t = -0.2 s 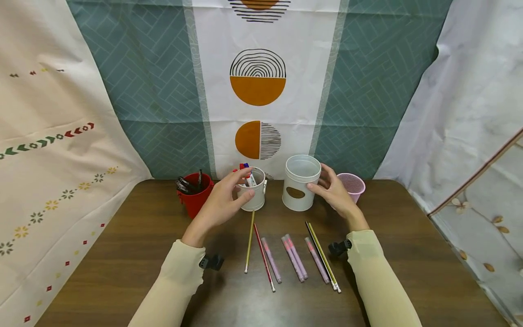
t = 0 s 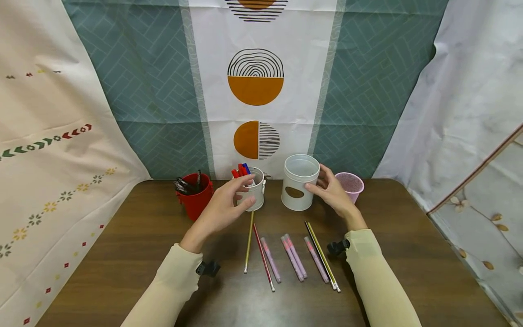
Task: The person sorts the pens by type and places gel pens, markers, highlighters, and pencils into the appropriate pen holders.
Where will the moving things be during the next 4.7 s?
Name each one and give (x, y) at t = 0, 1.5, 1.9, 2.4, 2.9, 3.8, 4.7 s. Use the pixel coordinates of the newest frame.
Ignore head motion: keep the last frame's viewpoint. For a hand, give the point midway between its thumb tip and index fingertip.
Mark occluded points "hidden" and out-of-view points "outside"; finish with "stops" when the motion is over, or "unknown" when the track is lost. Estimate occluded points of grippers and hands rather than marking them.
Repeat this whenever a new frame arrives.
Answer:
yellow striped pencil: (249, 242) (249, 242) (249, 242) (249, 242) (248, 242) (247, 230) (262, 182)
left hand: (253, 189) (246, 229) (246, 232) (246, 236) (245, 239) (244, 229) (261, 183)
right hand: (310, 175) (301, 182) stops

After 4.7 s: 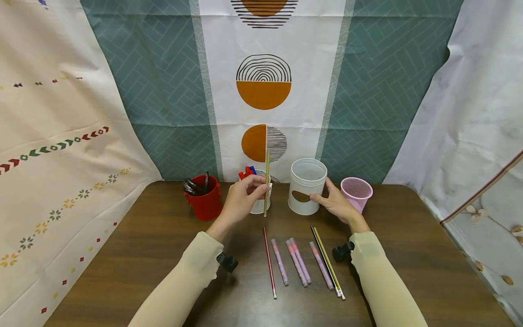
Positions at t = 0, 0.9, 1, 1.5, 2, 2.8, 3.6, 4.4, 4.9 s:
yellow striped pencil: (266, 184) (286, 142) (290, 141) (292, 140) (294, 152) (307, 181) stops
red striped pencil: (270, 263) (270, 263) (270, 263) (270, 263) (270, 263) (270, 263) (270, 263) (254, 251) (252, 241)
left hand: (266, 186) (288, 145) (292, 144) (295, 143) (296, 152) (273, 192) (260, 253) (253, 251) (252, 239)

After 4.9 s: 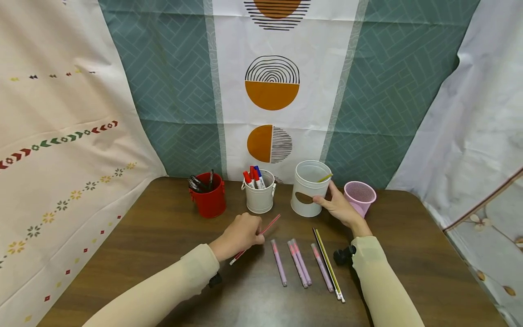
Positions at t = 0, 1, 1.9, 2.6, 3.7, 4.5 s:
red striped pencil: (255, 240) (282, 177) (305, 148) (307, 157) (316, 171) (316, 171)
left hand: (256, 237) (283, 175) (304, 145) (306, 154) (298, 176) (315, 244)

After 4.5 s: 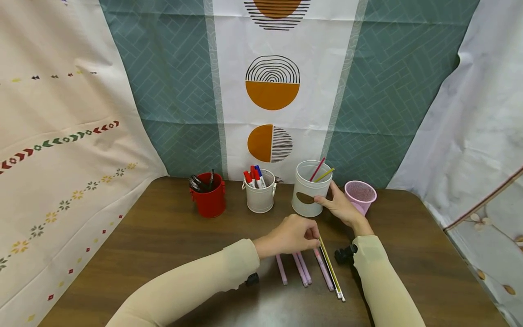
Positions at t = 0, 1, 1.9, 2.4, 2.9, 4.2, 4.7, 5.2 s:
black striped pencil: (326, 263) (328, 264) (313, 248) (312, 240) (309, 217) (306, 150) (308, 141) (310, 154)
pink highlighter: (323, 267) (316, 270) (302, 268) (298, 269) stops
left hand: (316, 243) (318, 253) (314, 243) (309, 236) (307, 216) (304, 151) (307, 143) (309, 154)

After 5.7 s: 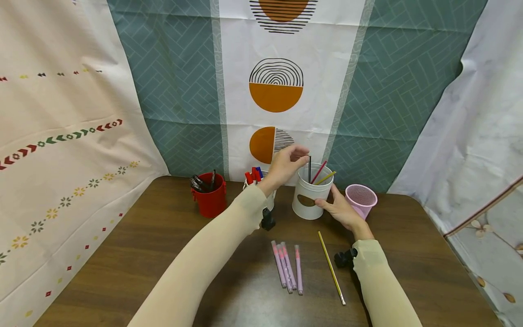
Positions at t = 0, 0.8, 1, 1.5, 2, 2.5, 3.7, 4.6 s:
yellow striped pencil: (331, 268) (331, 268) (331, 268) (331, 268) (331, 268) (327, 269) (319, 248) (325, 205)
left hand: (307, 156) (307, 193) (310, 209) (322, 247) (327, 263) (324, 261) (318, 248) (323, 209)

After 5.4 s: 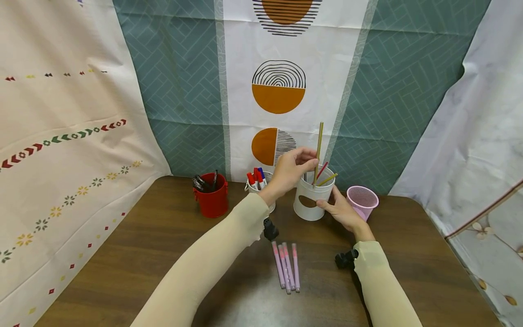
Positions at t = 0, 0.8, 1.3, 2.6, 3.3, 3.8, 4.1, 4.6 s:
yellow striped pencil: (318, 154) (315, 150) (318, 172) stops
left hand: (316, 159) (312, 154) (311, 158) (297, 183) (288, 204) (287, 215) (284, 218) (281, 221)
right hand: (316, 191) (316, 191) (316, 191) (319, 194) (352, 200) (382, 194) (380, 199) (369, 205)

